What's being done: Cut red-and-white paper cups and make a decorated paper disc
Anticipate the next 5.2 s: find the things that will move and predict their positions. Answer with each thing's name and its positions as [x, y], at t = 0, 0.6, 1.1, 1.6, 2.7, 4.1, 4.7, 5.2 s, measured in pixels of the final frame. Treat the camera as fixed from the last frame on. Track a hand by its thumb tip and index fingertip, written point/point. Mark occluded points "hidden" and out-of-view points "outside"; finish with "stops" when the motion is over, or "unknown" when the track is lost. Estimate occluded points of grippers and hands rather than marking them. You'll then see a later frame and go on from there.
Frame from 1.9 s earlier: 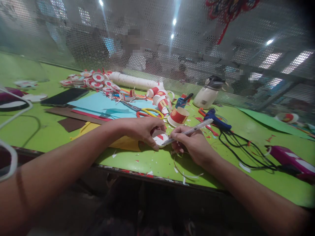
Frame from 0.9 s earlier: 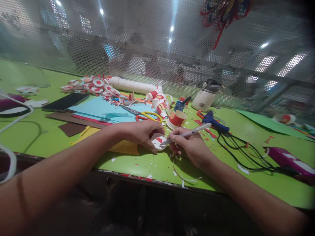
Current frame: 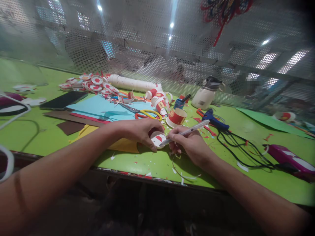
red-and-white paper disc: [158, 139] [158, 139] [158, 139] [158, 139] [158, 140] [164, 137] [164, 133] [165, 129]
white marker pen: [185, 133] [184, 134] [185, 134] [184, 134] [184, 134] [193, 131] [195, 131] [196, 129]
left hand: [157, 151]/[162, 137] [156, 151]/[163, 137] [156, 151]/[163, 136] [156, 151]/[163, 136] [156, 152]/[163, 137] [160, 147]/[173, 132] [162, 145]/[170, 129] [165, 142]/[167, 125]
right hand: [168, 136]/[171, 141] [168, 136]/[171, 142] [167, 134]/[170, 140] [168, 136]/[170, 142] [168, 136]/[170, 141] [173, 125]/[171, 125] [171, 129]/[172, 127] [172, 128]/[176, 125]

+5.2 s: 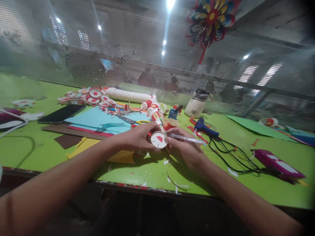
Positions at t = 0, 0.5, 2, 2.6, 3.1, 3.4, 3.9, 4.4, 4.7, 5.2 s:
red-and-white paper disc: [159, 140] [162, 146] [162, 139] [159, 136] [155, 148] stops
white marker pen: [187, 138] [187, 138] [188, 138] [185, 139] [185, 135] [178, 141] stops
left hand: [160, 152]/[161, 135] [157, 154]/[166, 140] [159, 145]/[164, 133] [161, 144]/[162, 130] [153, 157]/[161, 146] [151, 158]/[160, 145] [151, 159]/[158, 144] stops
right hand: [165, 138]/[169, 135] [168, 136]/[169, 136] [168, 138]/[170, 137] [166, 137]/[169, 136] [172, 130]/[169, 140] [163, 142]/[166, 145] [162, 143]/[165, 147] stops

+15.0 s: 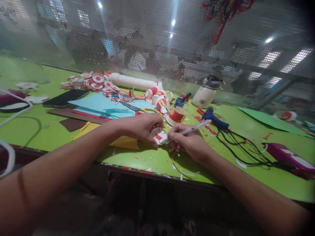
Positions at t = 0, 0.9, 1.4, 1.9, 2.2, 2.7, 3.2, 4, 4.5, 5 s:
red-and-white paper disc: [159, 136] [160, 136] [160, 136] [160, 136] [160, 137] [162, 134] [164, 129] stops
white marker pen: [187, 132] [187, 132] [187, 131] [187, 131] [186, 132] [199, 124] stops
left hand: [157, 146]/[161, 131] [158, 145]/[161, 131] [158, 145]/[162, 132] [157, 145]/[162, 132] [158, 145]/[163, 132] [160, 143]/[166, 130] [162, 136]/[173, 122] [163, 135]/[170, 124] stops
right hand: [168, 135]/[172, 139] [168, 135]/[171, 140] [168, 134]/[172, 138] [168, 136]/[171, 140] [168, 136]/[171, 140] [179, 115]/[176, 121] [170, 127]/[172, 125] [176, 119]/[175, 123] [173, 124]/[173, 123] [172, 125]/[173, 124]

